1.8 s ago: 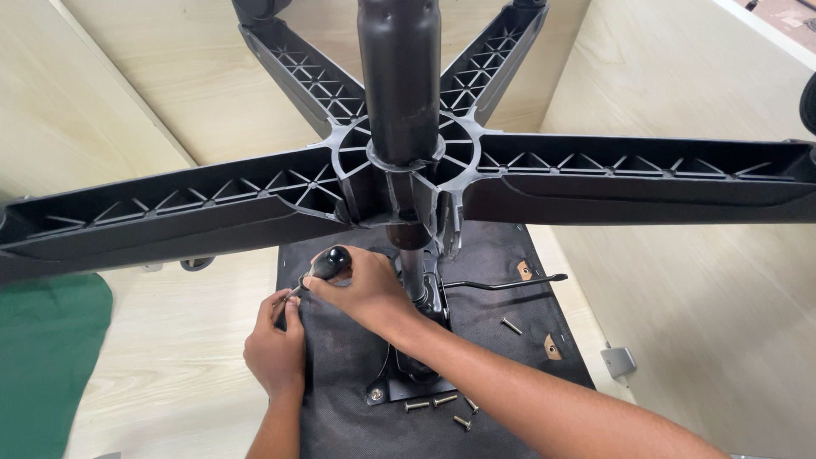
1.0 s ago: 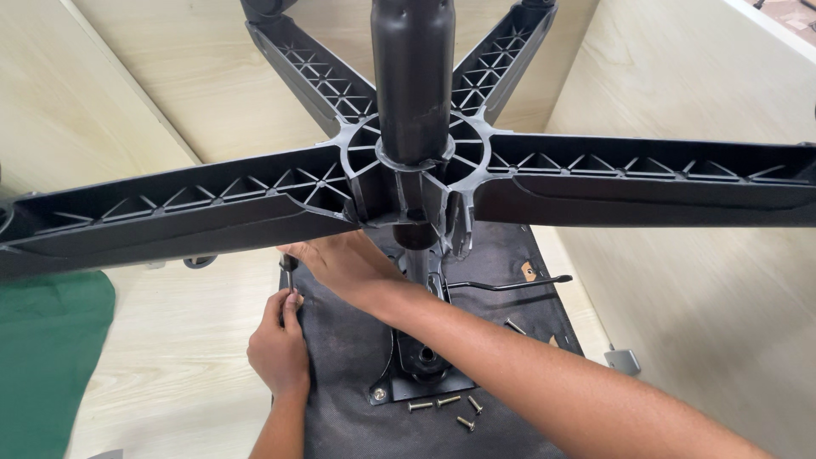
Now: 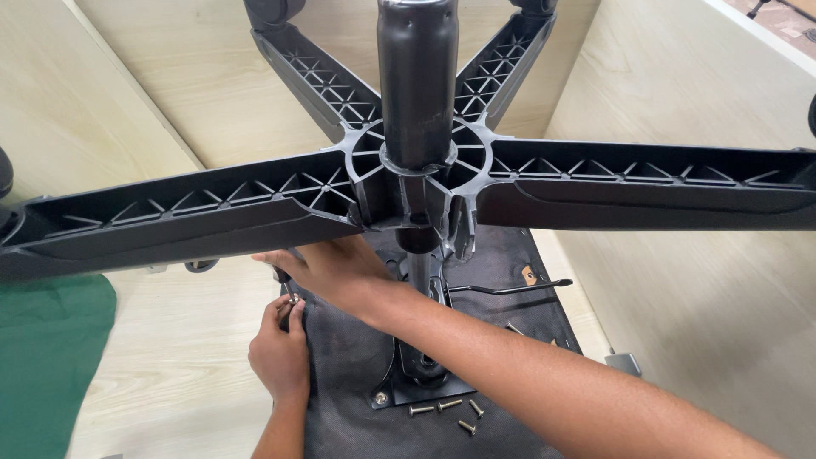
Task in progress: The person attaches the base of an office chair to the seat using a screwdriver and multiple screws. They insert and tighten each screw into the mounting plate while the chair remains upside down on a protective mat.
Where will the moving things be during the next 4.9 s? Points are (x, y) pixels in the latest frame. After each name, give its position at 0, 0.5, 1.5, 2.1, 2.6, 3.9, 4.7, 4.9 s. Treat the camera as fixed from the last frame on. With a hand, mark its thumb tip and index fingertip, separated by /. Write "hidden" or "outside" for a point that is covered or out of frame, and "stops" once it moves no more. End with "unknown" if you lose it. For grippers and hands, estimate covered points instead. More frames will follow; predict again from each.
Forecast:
left hand: (297, 307)/(291, 303) (301, 311)/(278, 295) (328, 336)/(307, 314) stops
right hand: (267, 258)/(277, 245) (254, 255)/(259, 242) (251, 259)/(262, 244) (252, 254)/(261, 244) (240, 259)/(261, 248) (247, 256)/(257, 247) (263, 249)/(273, 247) (268, 244)/(276, 243)

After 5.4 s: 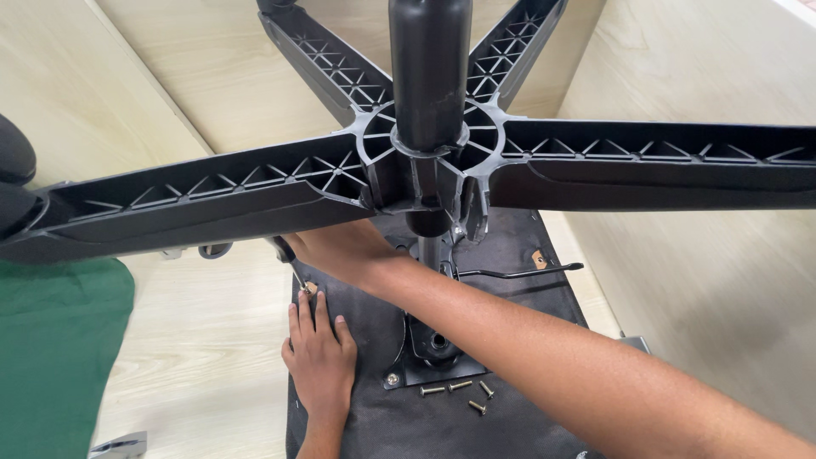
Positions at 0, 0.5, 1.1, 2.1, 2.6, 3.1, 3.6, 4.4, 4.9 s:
black-handled screwdriver: (287, 255) (278, 257) (281, 258) (281, 256) (277, 260) (282, 263) (281, 265) (275, 267) (272, 266)
right hand: (276, 224)/(286, 223) (256, 234)/(265, 229) (257, 238)/(270, 230) (261, 233)/(265, 218) (256, 239)/(255, 220) (255, 242)/(268, 221) (258, 246)/(268, 224) (252, 253)/(260, 241) (251, 251)/(259, 239)

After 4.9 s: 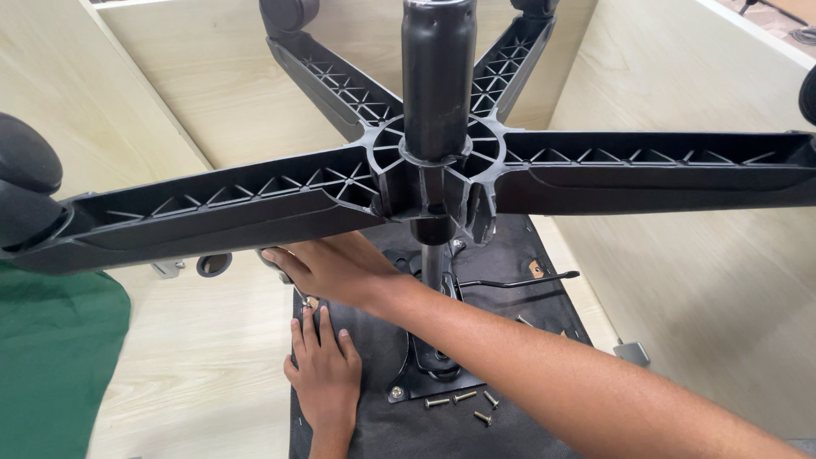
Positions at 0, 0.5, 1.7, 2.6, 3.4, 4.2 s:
right hand: (267, 261)/(273, 250) (266, 262)/(278, 246) (260, 265)/(253, 240) (263, 262)/(257, 232) (268, 253)/(272, 234) (275, 249)/(276, 242)

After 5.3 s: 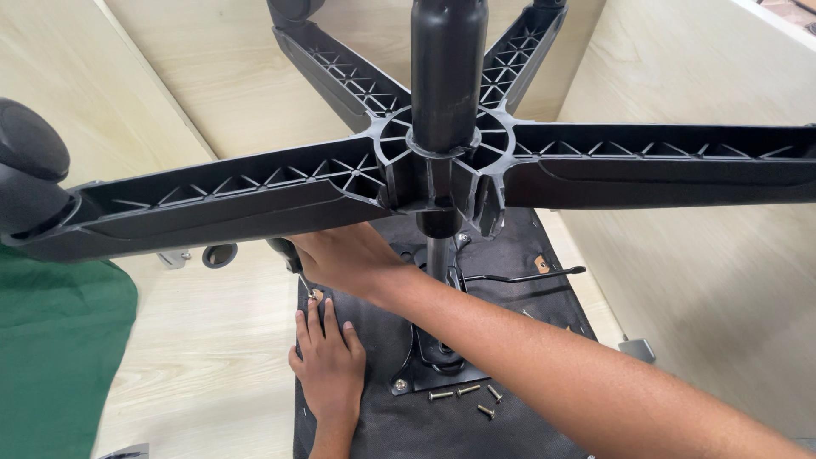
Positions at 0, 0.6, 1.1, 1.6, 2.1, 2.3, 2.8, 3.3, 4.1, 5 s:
right hand: (290, 242)/(283, 234) (269, 245)/(274, 231) (282, 242)/(285, 231) (284, 242)/(283, 231) (278, 245)/(284, 237) (276, 251)/(285, 233) (270, 254)/(278, 242) (280, 244)/(278, 232) (277, 248)/(280, 234) (269, 245)/(283, 239)

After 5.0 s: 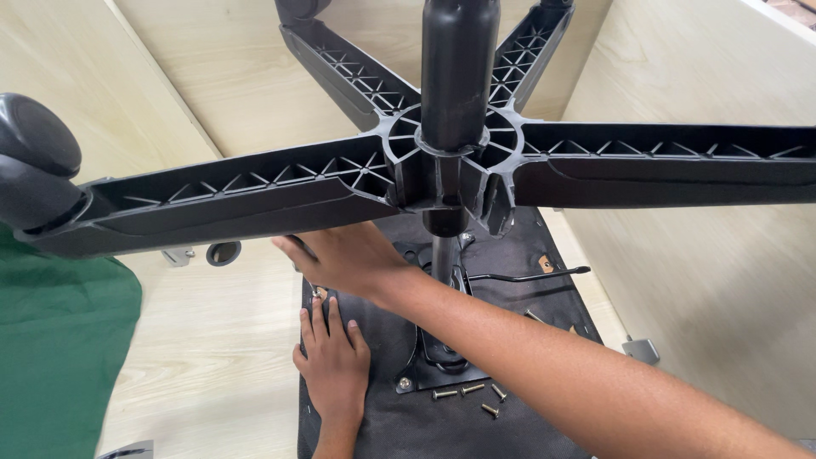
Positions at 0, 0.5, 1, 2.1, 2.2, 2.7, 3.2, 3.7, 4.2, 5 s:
right hand: (276, 244)/(289, 239) (288, 246)/(290, 238) (292, 247)/(308, 245) (289, 242)/(301, 221) (288, 238)/(298, 220) (288, 243)/(295, 230) (282, 247)/(290, 234) (284, 246)/(296, 237) (295, 242)/(299, 235) (308, 250)/(291, 228)

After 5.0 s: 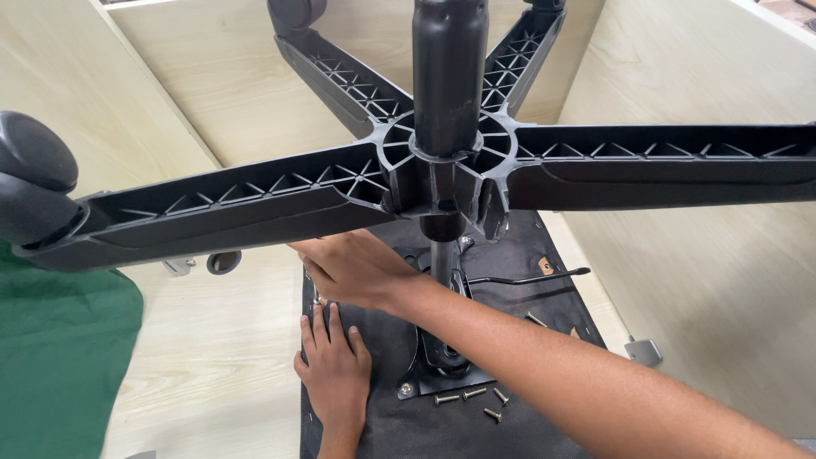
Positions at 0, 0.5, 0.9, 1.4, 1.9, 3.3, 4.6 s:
right hand: (307, 257)/(289, 235) (296, 255)/(308, 252) (288, 254)/(307, 239) (296, 243)/(304, 238) (292, 246)/(304, 232) (292, 244)/(300, 235) (283, 251)/(293, 236)

